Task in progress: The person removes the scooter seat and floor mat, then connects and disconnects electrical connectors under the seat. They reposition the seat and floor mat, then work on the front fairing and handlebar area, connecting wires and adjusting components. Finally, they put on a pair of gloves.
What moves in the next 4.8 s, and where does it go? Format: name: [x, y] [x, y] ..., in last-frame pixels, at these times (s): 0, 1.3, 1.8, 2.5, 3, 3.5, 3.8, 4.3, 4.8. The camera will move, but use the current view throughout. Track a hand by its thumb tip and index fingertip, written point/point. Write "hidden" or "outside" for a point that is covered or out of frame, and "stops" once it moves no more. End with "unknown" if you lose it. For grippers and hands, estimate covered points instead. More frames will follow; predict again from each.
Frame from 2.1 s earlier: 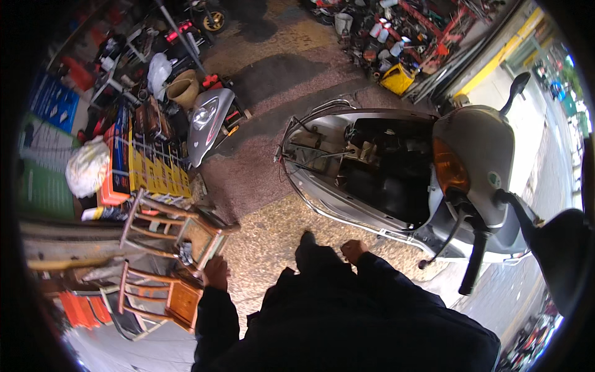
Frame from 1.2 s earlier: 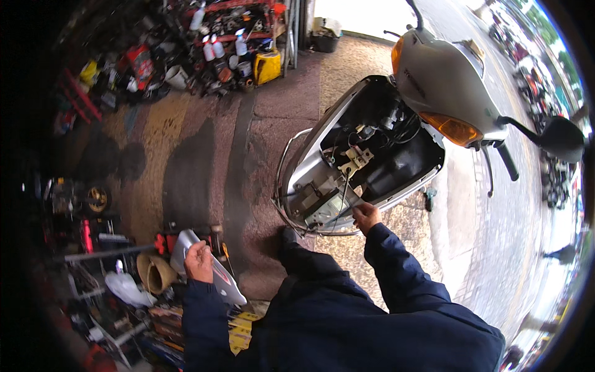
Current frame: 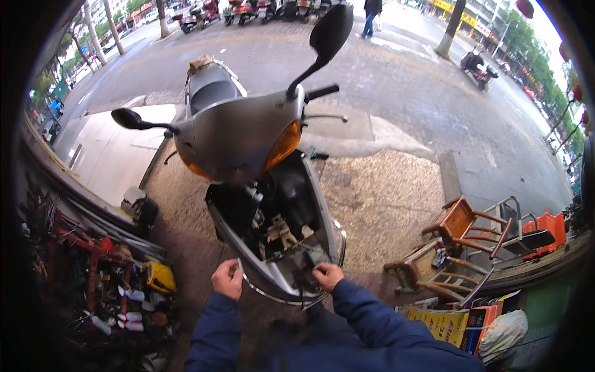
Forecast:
black cable with plug: [311, 265] [321, 253] stops
left hand: [239, 270]/[236, 263] [231, 228]/[229, 217] [188, 286]/[183, 265] [183, 288]/[178, 272] [181, 282]/[179, 269] [182, 278]/[182, 267] [230, 226]/[229, 220] [248, 200]/[249, 194] [253, 201]/[252, 195]
right hand: [313, 272]/[314, 271] [263, 219]/[262, 218] [260, 222]/[260, 217] [261, 219]/[263, 216] [262, 219]/[263, 217] [263, 205]/[264, 199] [260, 199]/[260, 193] stops

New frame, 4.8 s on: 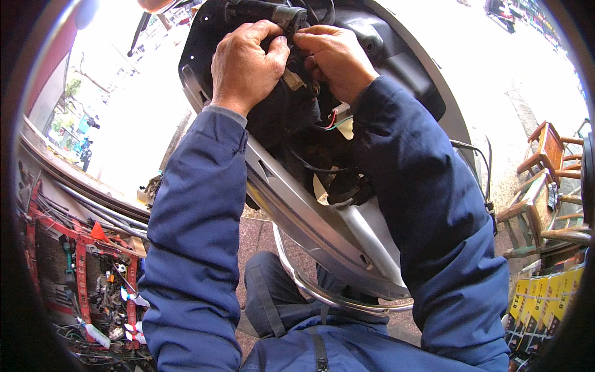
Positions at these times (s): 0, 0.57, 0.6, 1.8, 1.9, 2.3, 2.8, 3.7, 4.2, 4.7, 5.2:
wire bundle with cream plastic connector: [294, 70] [315, 73] [314, 73] [297, 68] [296, 67] [290, 70] [295, 68] [293, 68] [300, 71] [294, 66] [294, 66]
left hand: [282, 40]/[279, 33] [295, 42]/[292, 36] [295, 42]/[291, 36] [257, 40]/[265, 31] [263, 41]/[272, 35] [273, 37]/[274, 35] [271, 31]/[271, 30] [287, 37]/[284, 32] [295, 52]/[293, 38] [279, 36]/[287, 34] [279, 39]/[282, 34]
right hand: [295, 39]/[291, 39] [310, 35]/[304, 36] [310, 35]/[303, 36] [296, 32]/[294, 26] [291, 33]/[288, 28] [291, 45]/[278, 33] [307, 35]/[299, 32] [295, 45]/[292, 40] [295, 42]/[293, 37] [306, 35]/[305, 32] [303, 41]/[302, 37]

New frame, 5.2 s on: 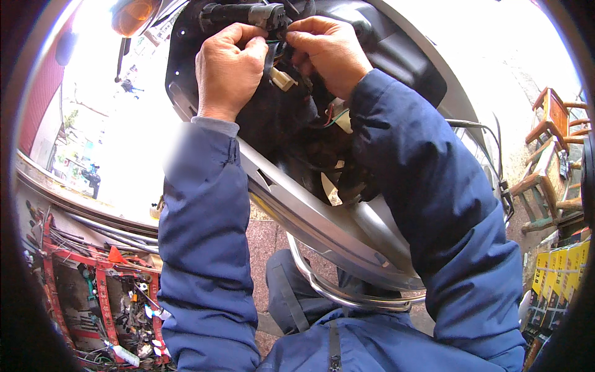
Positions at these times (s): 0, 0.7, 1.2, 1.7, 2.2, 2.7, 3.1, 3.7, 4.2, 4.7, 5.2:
wire bundle with cream plastic connector: [281, 65] [282, 68] [284, 69] [283, 70] [285, 71] [283, 72] [283, 72] [279, 77] [275, 78] [272, 80] [270, 77]
left hand: [259, 40]/[262, 34] [273, 35]/[269, 33] [271, 38]/[269, 38] [268, 38]/[268, 35] [269, 40]/[271, 36] [264, 40]/[267, 38] [265, 42]/[267, 41] [263, 42]/[263, 38] [260, 43]/[262, 38] [258, 43]/[260, 38] [254, 41]/[253, 36]
right hand: [285, 38]/[283, 33] [281, 32]/[276, 32] [277, 37]/[279, 25] [284, 44]/[282, 37] [282, 40]/[281, 35] [281, 42]/[278, 39] [277, 44]/[276, 39] [273, 43]/[276, 36] [270, 42]/[274, 36] [270, 42]/[275, 37] [271, 38]/[272, 35]

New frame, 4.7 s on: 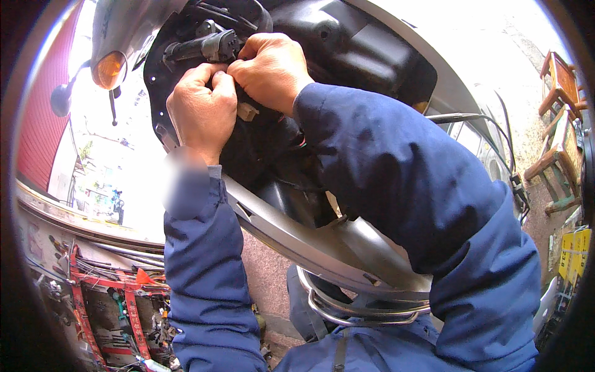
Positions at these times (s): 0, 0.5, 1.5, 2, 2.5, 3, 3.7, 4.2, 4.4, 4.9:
left hand: [220, 74]/[224, 67] [216, 73]/[216, 66] [223, 67]/[199, 59] [226, 64]/[183, 51] [224, 64]/[185, 49] stops
right hand: [235, 68]/[242, 60] [235, 64]/[238, 59] [235, 63]/[238, 59] [240, 63]/[242, 59] [240, 59]/[244, 56] [243, 65]/[244, 61] [245, 60]/[242, 58] [239, 63]/[241, 61] stops

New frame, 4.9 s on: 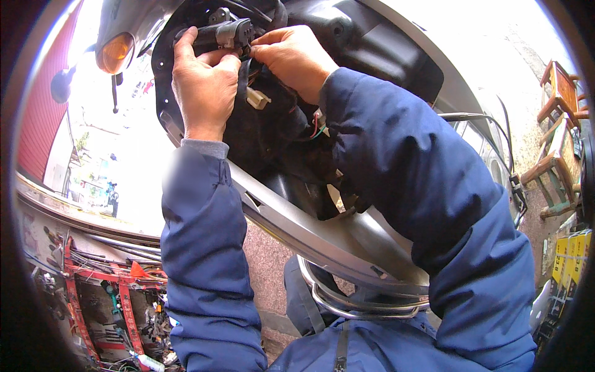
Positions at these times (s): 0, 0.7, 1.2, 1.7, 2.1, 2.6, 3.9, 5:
wire bundle with cream plastic connector: [254, 87] [254, 87] [257, 88] [261, 89] [262, 89] [270, 88] [282, 83] [295, 85]
left hand: [233, 52]/[198, 33] [233, 53]/[199, 33] [233, 54]/[202, 36] [233, 57]/[202, 37] [230, 57]/[202, 35] [233, 58]/[204, 35] [203, 55]/[184, 45] [132, 80]/[140, 71]
right hand: [249, 52]/[249, 49] [250, 49]/[250, 48] [253, 48]/[255, 50] [253, 49]/[252, 50] [253, 49]/[253, 47] [261, 48]/[257, 49] [268, 46]/[263, 47] [287, 59]/[283, 58]

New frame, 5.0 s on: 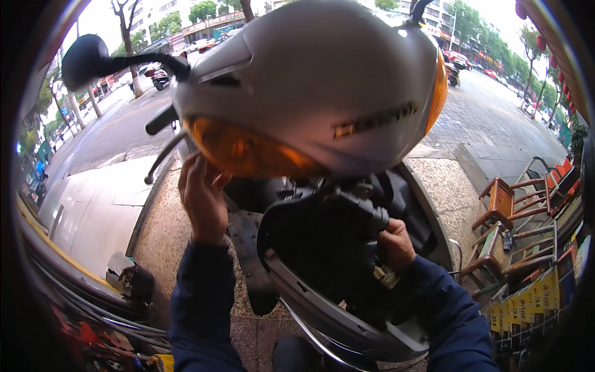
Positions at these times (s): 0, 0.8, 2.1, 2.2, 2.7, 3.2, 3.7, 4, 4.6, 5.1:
left hand: [195, 158]/[206, 151] [223, 315]/[225, 309] [156, 234]/[158, 224] [148, 218]/[150, 208] [163, 102]/[165, 98] [204, 93]/[210, 101] [205, 91]/[218, 93] [204, 92]/[219, 95] [208, 94]/[221, 99] [208, 90]/[224, 99]
right hand: [376, 233]/[365, 225] [355, 42]/[378, 53] [365, 53]/[367, 59] [372, 55]/[369, 61] [382, 48]/[397, 54] [397, 50]/[403, 56] [388, 49]/[397, 56] [386, 49]/[396, 55] [381, 47]/[392, 54] [381, 44]/[389, 50]

